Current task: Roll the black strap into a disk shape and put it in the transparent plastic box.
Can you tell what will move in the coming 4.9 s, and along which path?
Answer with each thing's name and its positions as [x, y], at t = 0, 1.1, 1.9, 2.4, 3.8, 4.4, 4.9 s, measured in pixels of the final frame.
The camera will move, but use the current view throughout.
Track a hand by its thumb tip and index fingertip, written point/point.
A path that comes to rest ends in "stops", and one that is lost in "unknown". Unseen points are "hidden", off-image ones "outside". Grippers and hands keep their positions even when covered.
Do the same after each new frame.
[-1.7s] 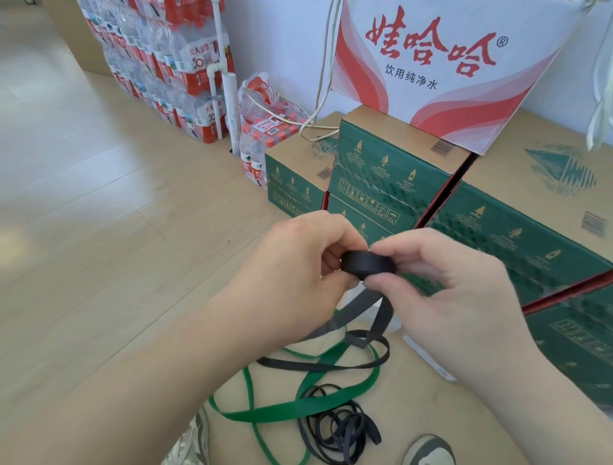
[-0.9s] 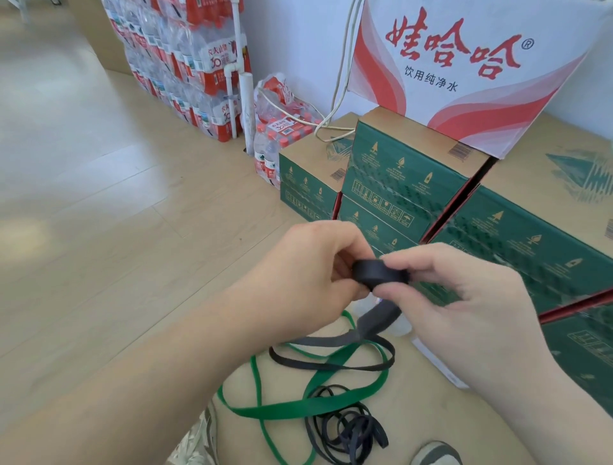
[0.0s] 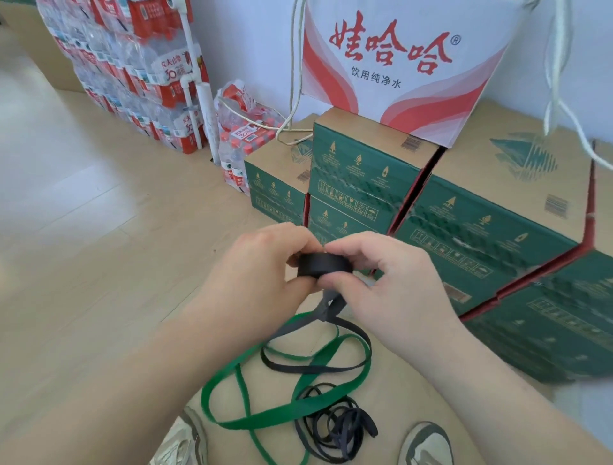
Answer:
wide black strap: [324, 267] [345, 263] [352, 263] [343, 257] [336, 250] [341, 265] [334, 256]
left hand: [319, 276]/[325, 262] [334, 275]/[341, 260] [337, 270]/[342, 254] [330, 273]/[329, 256] [321, 260]/[324, 240] [330, 280]/[334, 255] [317, 261]/[320, 245]
right hand: [329, 282]/[324, 253] [347, 275]/[347, 257] [367, 268]/[359, 257] [360, 275]/[355, 262] [360, 277]/[346, 251] [360, 284]/[359, 273] [362, 280]/[343, 263]

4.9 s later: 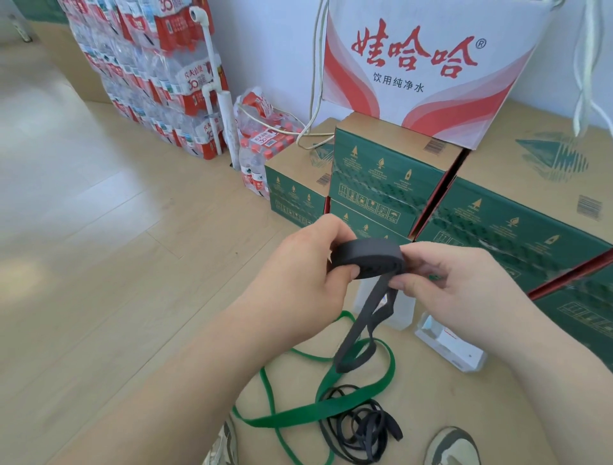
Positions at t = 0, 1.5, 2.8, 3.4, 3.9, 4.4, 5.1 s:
wide black strap: [368, 259] [381, 259] [378, 272] [379, 278] [382, 258] [374, 273] [375, 282]
left hand: [351, 264]/[356, 248] [365, 268]/[370, 246] [360, 273]/[374, 253] [366, 281]/[372, 244] [356, 266]/[361, 248] [346, 268]/[358, 254] [356, 278]/[364, 262]
right hand: [395, 282]/[378, 266] [405, 271]/[399, 266] [386, 280]/[393, 274] [403, 282]/[396, 278] [407, 267]/[403, 256] [395, 286]/[389, 270] [390, 289]/[389, 278]

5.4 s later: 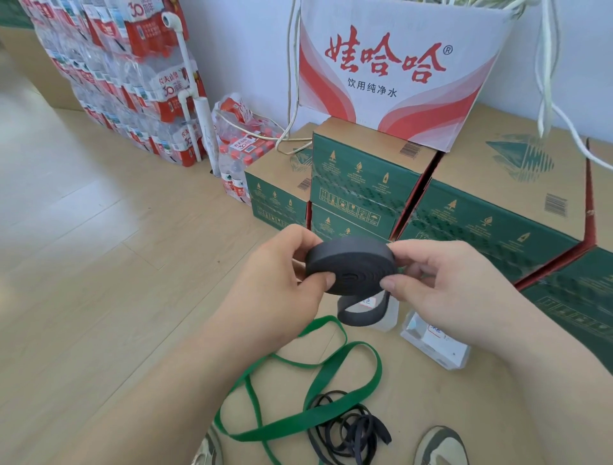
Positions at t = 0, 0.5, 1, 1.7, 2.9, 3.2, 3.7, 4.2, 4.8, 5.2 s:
wide black strap: [351, 268] [355, 282] [350, 279] [347, 279] [346, 288] [347, 290] [356, 301] [348, 301] [380, 320] [358, 300]
left hand: [329, 273]/[328, 257] [342, 283]/[338, 268] [330, 278]/[322, 261] [325, 277]/[321, 266] [326, 280]/[330, 273] [322, 278]/[330, 271] [341, 292]/[355, 251] [331, 282]/[348, 252] [367, 306]/[377, 292] [354, 285]/[375, 272]
right hand: [385, 278]/[372, 272] [377, 287]/[366, 276] [380, 286]/[377, 281] [379, 283]/[364, 263] [371, 279]/[374, 273] [367, 287]/[376, 275] [371, 280]/[378, 269] [357, 281]/[374, 277] [381, 298]/[397, 289] [374, 289]/[373, 239]

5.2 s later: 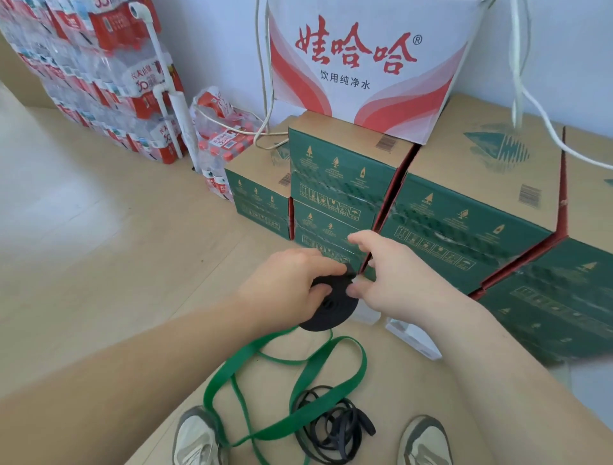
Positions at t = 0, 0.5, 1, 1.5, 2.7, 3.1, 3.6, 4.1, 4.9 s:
wide black strap: [329, 301] [316, 304] [330, 320] [332, 323] [338, 301] [351, 286] [353, 304] [356, 310] [354, 324]
transparent plastic box with hinged lid: [364, 309] [345, 291] [352, 296] [348, 296] [356, 284] [360, 283] [356, 292] [366, 302] [359, 316]
left hand: [325, 286]/[347, 271] [315, 285]/[326, 275] [324, 305]/[331, 300] [327, 308]/[332, 298] [333, 289]/[340, 280] [347, 273]/[355, 262] [349, 291]/[359, 281] [352, 300]/[366, 295] [344, 302]/[349, 307]
right hand: [345, 289]/[344, 238] [344, 299]/[349, 284] [343, 309]/[346, 285] [336, 300]/[347, 289] [362, 261]/[362, 255] [372, 274]/[370, 262] [380, 277]/[377, 271] [364, 298]/[366, 293] [362, 309]/[360, 311]

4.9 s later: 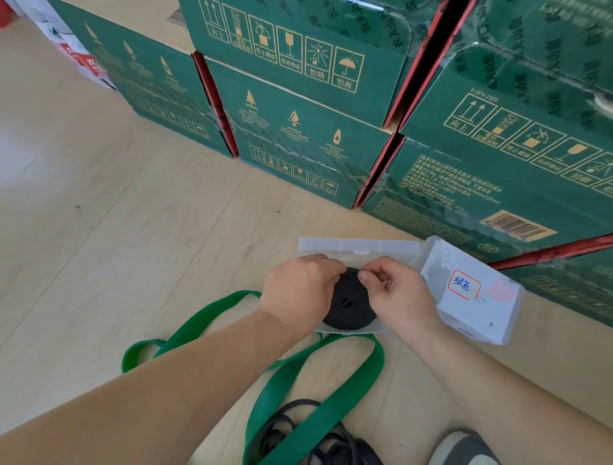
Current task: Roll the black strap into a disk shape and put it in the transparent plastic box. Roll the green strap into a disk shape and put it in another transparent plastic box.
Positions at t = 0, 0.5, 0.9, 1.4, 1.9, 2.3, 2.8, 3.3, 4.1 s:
wide black strap: [349, 300] [352, 303] [351, 309] [350, 307] [351, 305] [340, 293] [347, 254] stops
green strap: [278, 379] [278, 379] [278, 379] [278, 379] [278, 379] [278, 379] [278, 379] [173, 426] hidden
transparent plastic box with hinged lid: [357, 288] [361, 292] [362, 295] [361, 296] [361, 295] [353, 282] [350, 238] stops
left hand: [330, 272]/[339, 277] [347, 294]/[342, 276] [343, 317]/[346, 281] [340, 329]/[353, 287] [339, 328]/[354, 287] [312, 322]/[308, 301] [264, 333]/[258, 320] [232, 315]/[227, 301] [193, 309]/[101, 282]
right hand: [363, 275]/[360, 280] [363, 277]/[355, 281] [374, 288]/[373, 306] [356, 318]/[359, 277] [344, 329]/[351, 274] [338, 332]/[351, 279] [322, 332]/[314, 303] [284, 305]/[292, 291] [67, 241]/[127, 305]

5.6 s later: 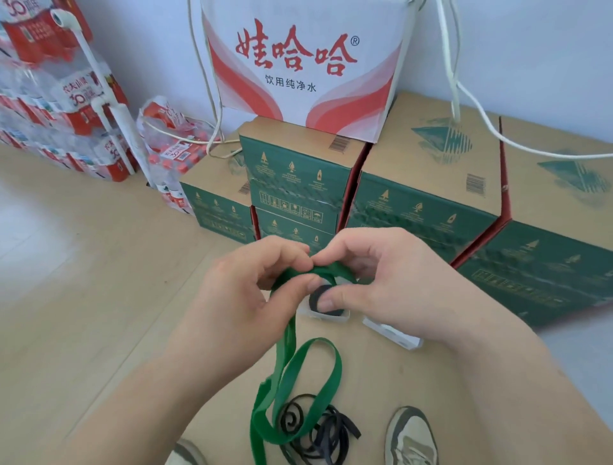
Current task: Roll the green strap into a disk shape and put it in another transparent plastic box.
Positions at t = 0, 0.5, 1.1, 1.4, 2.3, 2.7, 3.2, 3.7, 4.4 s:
green strap: [292, 331] [302, 315] [307, 307] [311, 291] [309, 299] [320, 278] [326, 291] [328, 304] [335, 305]
left hand: [314, 281]/[311, 272] [341, 303]/[297, 272] [326, 292]/[310, 276] [335, 352]/[333, 302] [338, 308]/[332, 233] [329, 350]/[333, 302] [327, 313]/[338, 258] [318, 327]/[327, 276] [335, 314]/[334, 254]
right hand: [314, 302]/[314, 273] [336, 268]/[341, 260] [325, 308]/[356, 281] [341, 255]/[374, 243] [338, 304]/[351, 284] [351, 247]/[364, 235] [345, 333]/[338, 262] [330, 316]/[325, 281] [342, 324]/[324, 257]

